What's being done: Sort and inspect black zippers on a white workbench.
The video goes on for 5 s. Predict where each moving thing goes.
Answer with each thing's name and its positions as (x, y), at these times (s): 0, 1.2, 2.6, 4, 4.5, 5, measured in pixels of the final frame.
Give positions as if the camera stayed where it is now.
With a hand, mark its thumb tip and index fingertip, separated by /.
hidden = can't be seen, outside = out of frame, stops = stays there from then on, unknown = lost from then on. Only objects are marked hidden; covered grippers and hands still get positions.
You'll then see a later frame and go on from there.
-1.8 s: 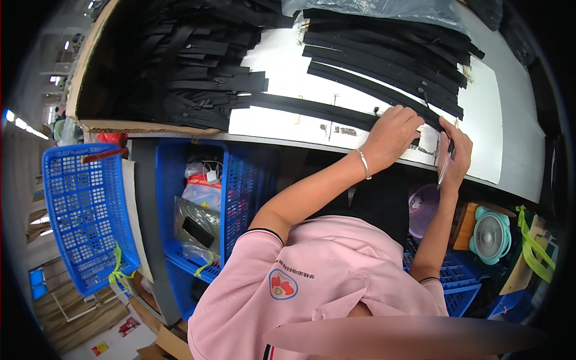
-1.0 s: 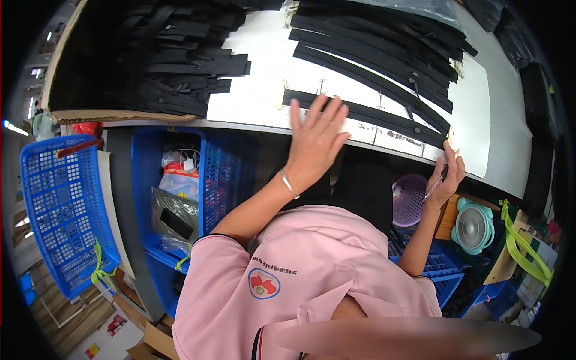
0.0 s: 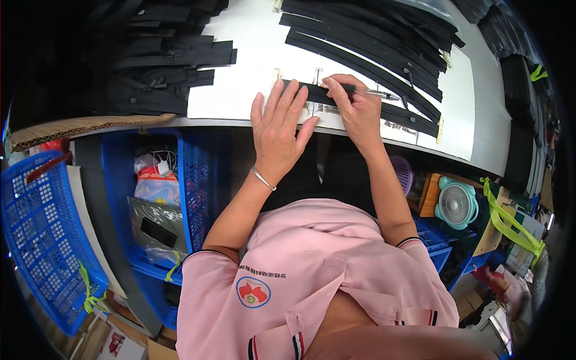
clear pen with black grip: (362, 91) (411, 109) (397, 105) (438, 124) (440, 130) (446, 137)
black zipper: (364, 103) (357, 104) stops
left hand: (311, 119)/(304, 90) (308, 119)/(301, 91) (360, 111)/(362, 106) (406, 124)/(409, 118) (405, 123)/(408, 119) (399, 120)/(416, 100)
right hand: (329, 84)/(327, 83) (383, 94)/(377, 99) (384, 94)/(378, 98) (424, 111)/(416, 114) (425, 116)/(418, 120) (431, 123)/(422, 128)

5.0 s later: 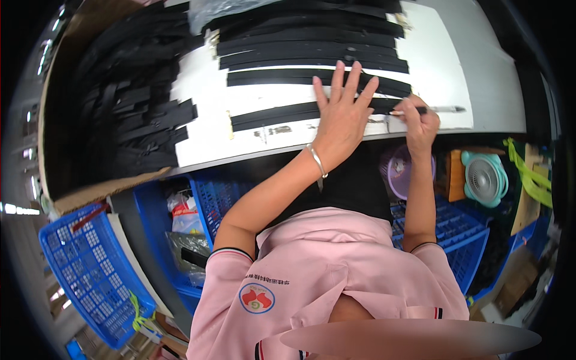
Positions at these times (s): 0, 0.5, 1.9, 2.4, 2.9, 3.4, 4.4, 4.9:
clear pen with black grip: (428, 110) (431, 110) (429, 103) (348, 146) (425, 143) (369, 114) (298, 99) (346, 94)
black zipper: (322, 110) (311, 67) stops
black zipper: hidden hidden (163, 144) (254, 117) (321, 106) (314, 107) stops
black zipper: (319, 76) (311, 54) (309, 57) (309, 57) (309, 57) hidden hidden hidden
left hand: (369, 111)/(376, 82) (324, 78)/(321, 51) (207, 121)/(204, 120) (317, 127)/(319, 106) (290, 140)/(272, 113) (274, 142)/(254, 119) stops
right hand: (405, 101)/(398, 109) (409, 97)/(401, 103) (405, 89)/(399, 82) (336, 125)/(336, 104) (414, 118)/(417, 103) (330, 105)/(326, 95) (272, 114)/(278, 117) (311, 100)/(311, 104)

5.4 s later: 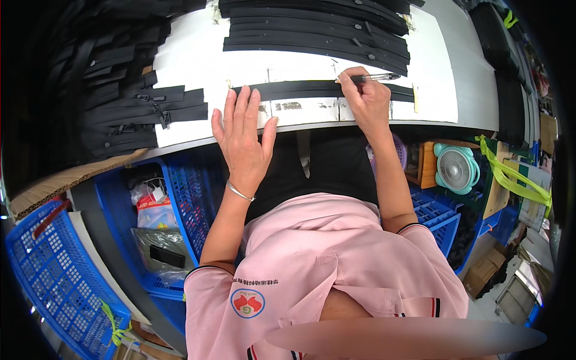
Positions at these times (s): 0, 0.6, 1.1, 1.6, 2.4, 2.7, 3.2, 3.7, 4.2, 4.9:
clear pen with black grip: (369, 78) (375, 81) (370, 84) (420, 86) (410, 79) (406, 77) (423, 90) (419, 86) (410, 88) (395, 133)
black zipper: (322, 88) (322, 89) (326, 87) (330, 87) (323, 84) (321, 83) (323, 47) stops
black zipper: hidden hidden hidden hidden hidden hidden hidden (116, 102) (198, 90) (326, 90)
left hand: (273, 121)/(256, 93) (324, 97)/(323, 90) (322, 97)/(321, 90) (342, 95)/(343, 88) (375, 90)/(377, 85) (373, 92)/(376, 82) (352, 67)/(349, 49) (165, 96)/(164, 82) (270, 72)/(273, 65) (333, 80)/(339, 58)
right hand: (342, 77)/(344, 81) (345, 79)/(346, 84) (348, 92)/(346, 93) (397, 80)/(394, 83) (392, 85)/(389, 86) (391, 82)/(386, 85) (401, 81)/(395, 82) (398, 78)/(394, 79) (400, 78)/(399, 72) (401, 108)/(408, 97)

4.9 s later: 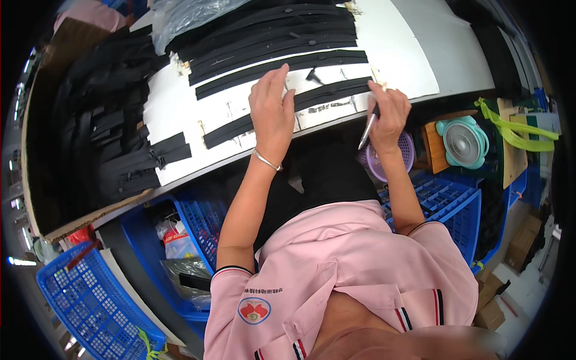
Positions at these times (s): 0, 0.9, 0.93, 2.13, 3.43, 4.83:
clear pen with black grip: (370, 124) (384, 102) (381, 104) (266, 100) (327, 81) (374, 71)
left hand: (292, 93)/(289, 71) (256, 142)/(237, 122) (257, 142)/(237, 121) (260, 140)/(233, 121) (301, 134)/(283, 107) (341, 97)/(340, 88)
right hand: (371, 98)/(372, 83) (365, 87)/(363, 72) (353, 86)/(349, 72) (246, 117)/(250, 120) (301, 89)/(300, 93) (353, 73)/(351, 78)

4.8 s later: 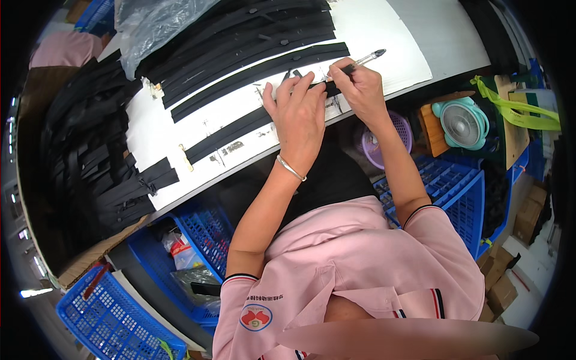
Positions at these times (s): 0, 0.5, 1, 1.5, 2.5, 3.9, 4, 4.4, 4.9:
clear pen with black grip: (356, 64) (357, 66) (381, 72) (379, 69) (330, 59) (372, 116) (373, 116) (349, 102) (247, 109)
black zipper: (266, 114) (266, 113) (269, 106) (258, 81) stops
black zipper: hidden hidden hidden hidden (122, 188) (267, 112) (266, 112) (262, 114) (257, 114)
left hand: (323, 96)/(322, 87) (323, 97)/(322, 88) (319, 114)/(311, 88) (230, 128)/(227, 106) (138, 172)/(134, 164) (249, 152)/(229, 132) (238, 157)/(215, 139) stops
right hand: (333, 69)/(333, 74) (333, 76)/(334, 81) (354, 74)/(350, 80) (344, 72)/(341, 78) (320, 68)/(321, 74) (356, 92)/(356, 77) (356, 92)/(356, 77) (317, 91)/(310, 77) (220, 125)/(225, 126)

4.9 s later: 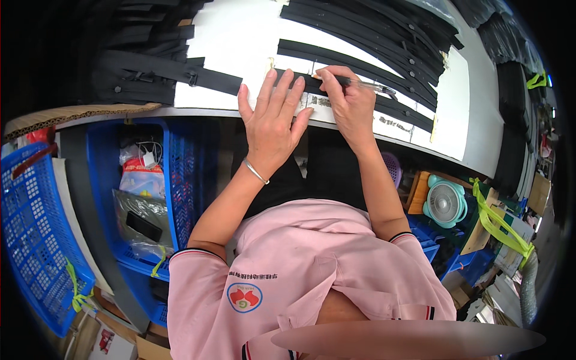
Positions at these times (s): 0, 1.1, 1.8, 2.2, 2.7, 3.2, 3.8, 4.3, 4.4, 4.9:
clear pen with black grip: (356, 84) (399, 104) (404, 101) (405, 103) (401, 101) (442, 126) (437, 126) (433, 121) stops
left hand: (305, 110)/(301, 81) (302, 110)/(299, 83) (336, 116)/(339, 87) (356, 106)/(359, 99) (355, 103)/(359, 98) (350, 103)/(353, 98) (400, 118)/(404, 114) stops
right hand: (322, 75)/(319, 79) (367, 89)/(358, 91) (382, 87)/(375, 92) (383, 90)/(376, 94) (380, 99)/(375, 104) (429, 110)/(419, 110) (423, 110)/(414, 110) (420, 108)/(414, 111) (421, 109)/(414, 111) (416, 115)/(410, 117)

